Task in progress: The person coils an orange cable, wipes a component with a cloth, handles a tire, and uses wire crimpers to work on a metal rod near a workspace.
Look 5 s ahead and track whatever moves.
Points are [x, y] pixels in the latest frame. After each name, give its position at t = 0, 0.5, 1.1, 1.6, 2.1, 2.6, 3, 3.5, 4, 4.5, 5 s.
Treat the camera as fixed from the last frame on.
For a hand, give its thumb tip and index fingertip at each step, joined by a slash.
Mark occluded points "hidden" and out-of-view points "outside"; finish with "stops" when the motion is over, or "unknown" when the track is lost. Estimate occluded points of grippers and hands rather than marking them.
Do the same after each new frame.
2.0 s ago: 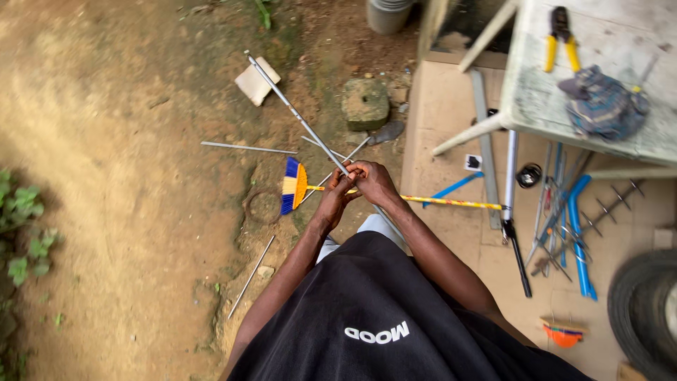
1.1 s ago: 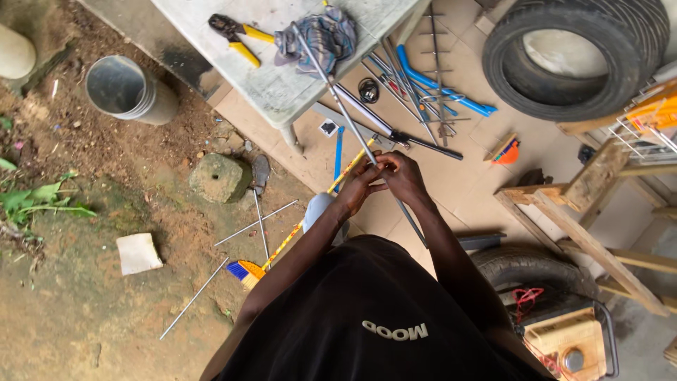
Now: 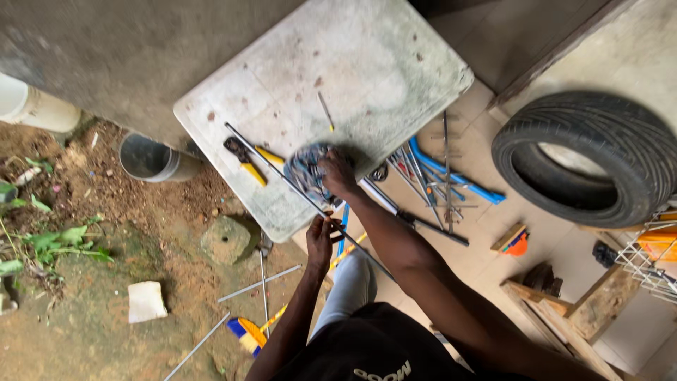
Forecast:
long grey metal rod: [312, 204] [362, 164] [528, 202] [536, 305] [552, 263] [597, 245] [582, 186] outside outside outside [623, 251]
blue-grey striped cloth: [315, 173] [401, 171] [545, 261] [557, 325] [561, 361] [578, 366] outside [651, 307] outside outside outside
left hand: [327, 217]/[333, 214] [380, 201]/[381, 195] [480, 242]/[480, 234] [522, 272]/[527, 268] [540, 240]/[546, 242] [578, 307]/[577, 309] [576, 210]/[576, 212] [574, 282]/[579, 278] [595, 290]/[592, 293] [604, 306]/[592, 309] [563, 272]/[556, 276]
right hand: [325, 175]/[320, 161] [409, 184]/[418, 159] [533, 268]/[573, 247] [537, 327]/[565, 304] outside/[572, 358] [563, 378]/[588, 360] outside [634, 310]/[653, 310] [668, 295]/outside outside unknown

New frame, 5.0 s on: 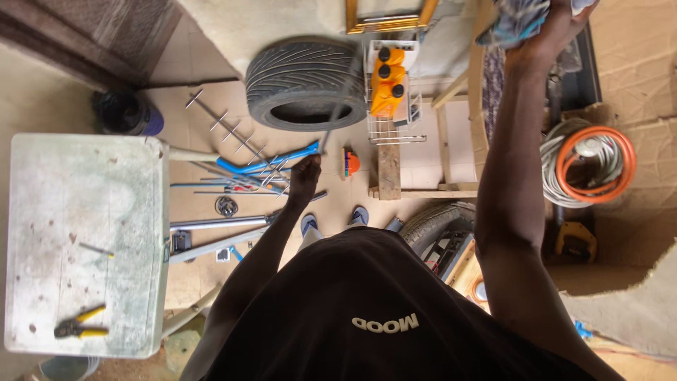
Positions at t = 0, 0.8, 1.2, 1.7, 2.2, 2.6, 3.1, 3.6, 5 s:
long grey metal rod: [341, 101] [193, 124] [131, 195] [94, 281] [100, 293] [99, 300] [113, 301] [103, 299] [243, 191]
blue-grey striped cloth: [378, 102] [292, 152] [305, 191] [231, 195] [183, 225] [179, 238] [185, 242] [118, 299] [118, 299]
left hand: [321, 158]/[326, 162] [204, 128]/[210, 118] [94, 194]/[96, 179] [106, 276]/[120, 267] [122, 284]/[129, 277] [119, 289]/[125, 282] [128, 290]/[138, 283] [129, 288]/[137, 280] [287, 209]/[296, 201]

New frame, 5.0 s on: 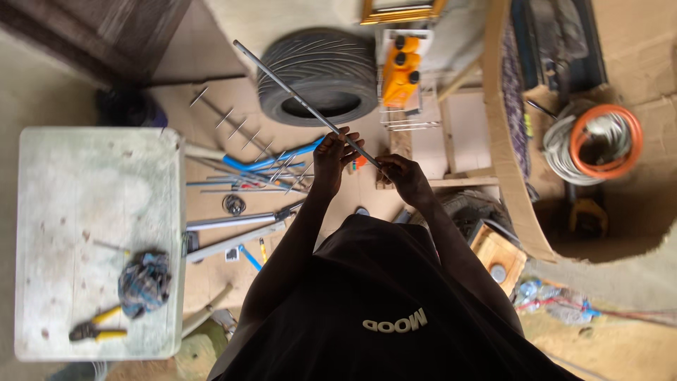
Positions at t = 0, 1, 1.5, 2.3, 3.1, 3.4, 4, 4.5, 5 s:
long grey metal rod: [307, 106] [482, 26] [516, 6] outside [480, 26] [480, 26] hidden hidden hidden
left hand: [340, 135]/[348, 130] [476, 67]/[478, 70] [505, 47]/[506, 52] [488, 30]/[466, 32] [480, 54]/[474, 57] [471, 64]/[471, 69] [457, 88]/[458, 90] [417, 106]/[418, 104] [344, 104]/[355, 105]
right hand: [383, 168]/[377, 160] [484, 105]/[481, 101] [509, 83]/[507, 81] [488, 50]/[487, 45] [486, 66]/[485, 63] [493, 64]/[492, 61] [472, 96]/[472, 88] [428, 115]/[425, 108] [351, 113]/[345, 109]

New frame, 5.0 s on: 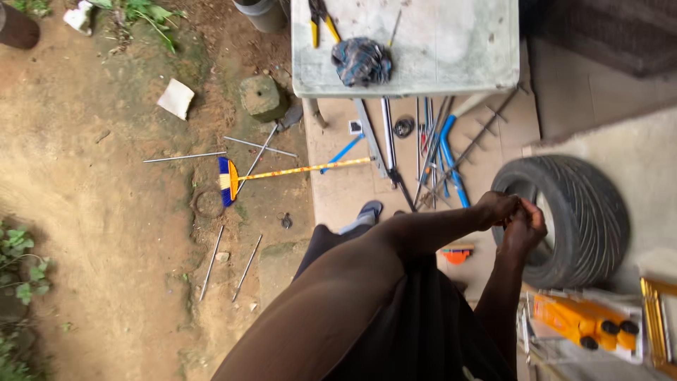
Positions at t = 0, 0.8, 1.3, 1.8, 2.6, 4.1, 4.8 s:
blue-grey striped cloth: [362, 61] [362, 61] [362, 61] [362, 61] [362, 61] [362, 61] [338, 89]
yellow-handled wire crimper: [320, 18] [320, 18] [320, 18] [320, 18] [320, 18] [263, 75] [264, 82]
left hand: [516, 198]/[516, 211] [385, 154]/[393, 152] [329, 143]/[337, 141] [293, 127]/[303, 126] [295, 95]/[302, 99] [285, 106]/[291, 109] [284, 108]/[292, 112]
right hand: [514, 206]/[517, 199] [399, 151]/[396, 146] [337, 141]/[336, 138] [301, 124]/[301, 120] [312, 87]/[318, 74] [283, 121]/[288, 102] [327, 107]/[326, 84]

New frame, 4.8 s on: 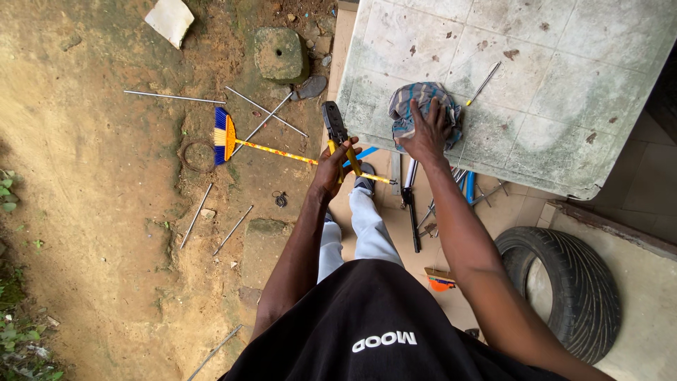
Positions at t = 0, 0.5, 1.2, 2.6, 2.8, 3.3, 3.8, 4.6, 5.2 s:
blue-grey striped cloth: [425, 114] [395, 140] [264, 162] [302, 145] [326, 156] [407, 233] [323, 208] [369, 228] [364, 244]
yellow-handled wire crimper: [338, 138] [338, 149] [285, 179] hidden [302, 118] [310, 142] [305, 147] [296, 155] [293, 146]
left hand: [346, 142]/[353, 141] [318, 143]/[352, 137] [246, 138]/[280, 133] [293, 142]/[333, 117] [286, 134]/[325, 102] [277, 136]/[328, 121] [314, 108]/[332, 95] [246, 137]/[274, 98] [320, 141]/[306, 122]
right hand: [401, 140]/[413, 103] [406, 153]/[406, 137] [310, 184]/[282, 168] [337, 182]/[320, 150] [345, 202]/[325, 173] [413, 231]/[418, 184] [346, 220]/[297, 196] [369, 234]/[386, 213] [354, 233]/[374, 226]

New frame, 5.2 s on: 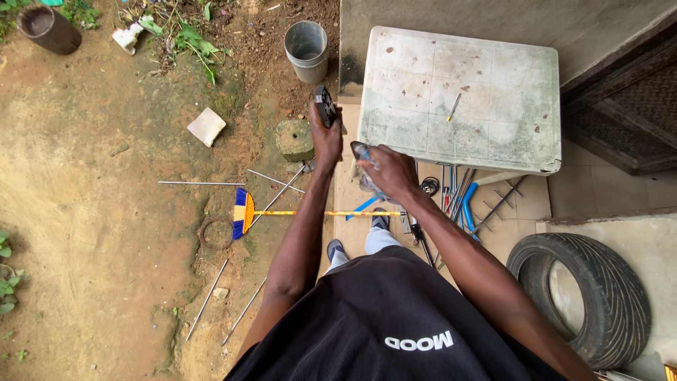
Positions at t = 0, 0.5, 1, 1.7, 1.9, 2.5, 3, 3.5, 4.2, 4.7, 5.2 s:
blue-grey striped cloth: [368, 169] [361, 116] [400, 102] [354, 130] [346, 117] [316, 155] [375, 119] [386, 116] [382, 126] [381, 114] [381, 114]
yellow-handled wire crimper: [326, 110] [340, 125] [355, 140] [328, 123] [309, 120] [253, 117] [337, 137] [357, 135] [358, 143] [355, 141] [315, 149]
left hand: [339, 115]/[333, 102] [374, 130]/[371, 116] [353, 125]/[363, 121] [313, 102]/[333, 102] [289, 105]/[309, 96] [222, 114]/[235, 101] [325, 121]/[340, 121] [349, 121]/[359, 122] [351, 130]/[361, 132] [341, 127]/[357, 128] [293, 139]/[311, 134]
right hand: [362, 162]/[374, 163] [355, 108]/[361, 95] [425, 68]/[424, 59] [347, 124]/[351, 105] [343, 111]/[346, 99] [327, 137]/[328, 131] [392, 111]/[389, 110] [401, 114]/[405, 107] [400, 130]/[411, 124] [374, 141]/[375, 135] [321, 168]/[323, 140]

